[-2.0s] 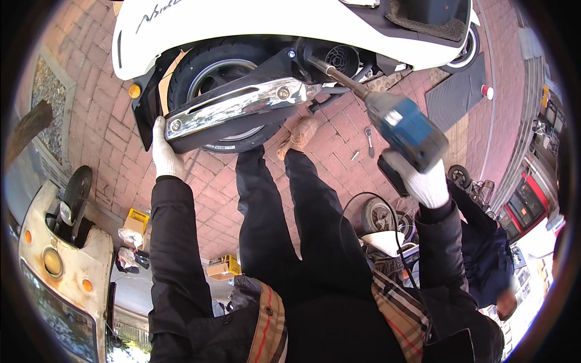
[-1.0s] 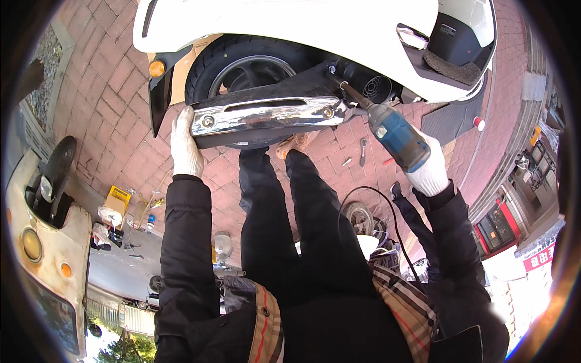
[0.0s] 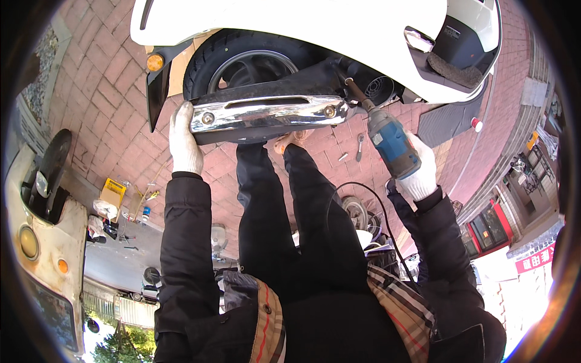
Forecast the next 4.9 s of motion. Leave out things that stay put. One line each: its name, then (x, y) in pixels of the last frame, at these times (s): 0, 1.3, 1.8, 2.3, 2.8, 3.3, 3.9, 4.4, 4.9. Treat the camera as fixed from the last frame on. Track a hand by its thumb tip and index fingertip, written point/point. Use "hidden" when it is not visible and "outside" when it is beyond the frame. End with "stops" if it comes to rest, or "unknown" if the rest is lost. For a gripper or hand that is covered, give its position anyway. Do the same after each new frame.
blue cordless impact wrench: (390, 142) (411, 211) (387, 217) (366, 177) (354, 170) (358, 174) (358, 174) (342, 168) (380, 184)
long dark extension bar: hidden hidden (367, 89) (367, 89) (394, 106) (362, 118) (375, 133) (387, 122) (292, 192)
chrome ratchet wrench with black grip: (359, 147) (359, 147) (359, 147) (359, 147) (359, 147) (346, 151) (371, 147) (372, 138) (283, 229)
large dark metal socket: hidden (378, 120) (378, 120) (378, 120) (378, 120) (358, 131) (372, 146) (378, 141) hidden
left hand: (185, 107)/(187, 101) (228, 155)/(233, 149) (347, 158)/(342, 152) (343, 91)/(343, 77) (375, 117)/(375, 104) (355, 122)/(355, 123) (368, 139)/(370, 139) (374, 134)/(373, 132) (281, 218)/(281, 220)
right hand: (407, 139)/(392, 130) (399, 212)/(401, 196) (372, 222)/(376, 217) (358, 186)/(367, 179) (353, 172)/(358, 169) (335, 156)/(339, 156) (357, 155)/(367, 148) (343, 175)/(351, 169) (371, 191)/(371, 190)

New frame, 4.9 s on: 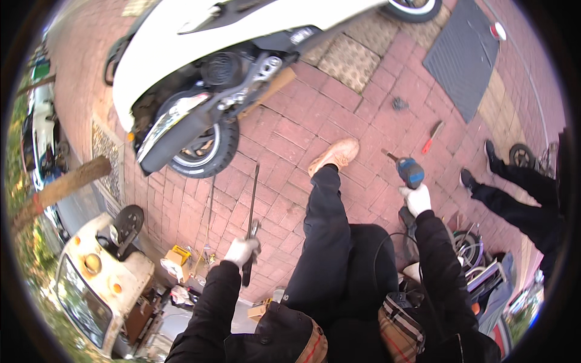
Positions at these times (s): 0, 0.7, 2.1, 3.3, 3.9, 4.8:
blue cordless impact wrench: (409, 172) (347, 231) outside (163, 335) (186, 327) (170, 325)
long dark extension bar: (251, 209) (266, 355) outside (184, 351) (149, 321) (143, 312)
chrome ratchet wrench with black grip: (251, 252) (289, 359) outside (192, 351) (154, 320) hidden
left hand: (256, 244)/(258, 246) (288, 351)/(289, 350) outside (191, 350)/(191, 348) (153, 319)/(153, 319) (151, 316)/(149, 314)
right hand: (402, 189)/(405, 188) (337, 229)/(339, 227) outside (169, 336)/(167, 336) (189, 331)/(189, 330) (172, 328)/(171, 327)

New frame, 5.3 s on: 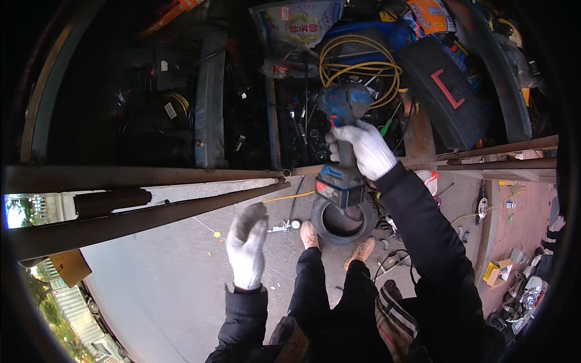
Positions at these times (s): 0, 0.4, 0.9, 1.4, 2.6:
blue cordless impact wrench: (345, 103) (309, 92) (315, 123) hidden hidden
left hand: (260, 224)/(256, 208) (227, 232)/(196, 202) (237, 231)/(233, 224) (250, 249)/(248, 243) (327, 310)/(326, 304)
right hand: (339, 132)/(335, 131) (301, 114)/(304, 106) (292, 174)/(286, 167) (303, 135)/(302, 123) (369, 345)/(369, 343)

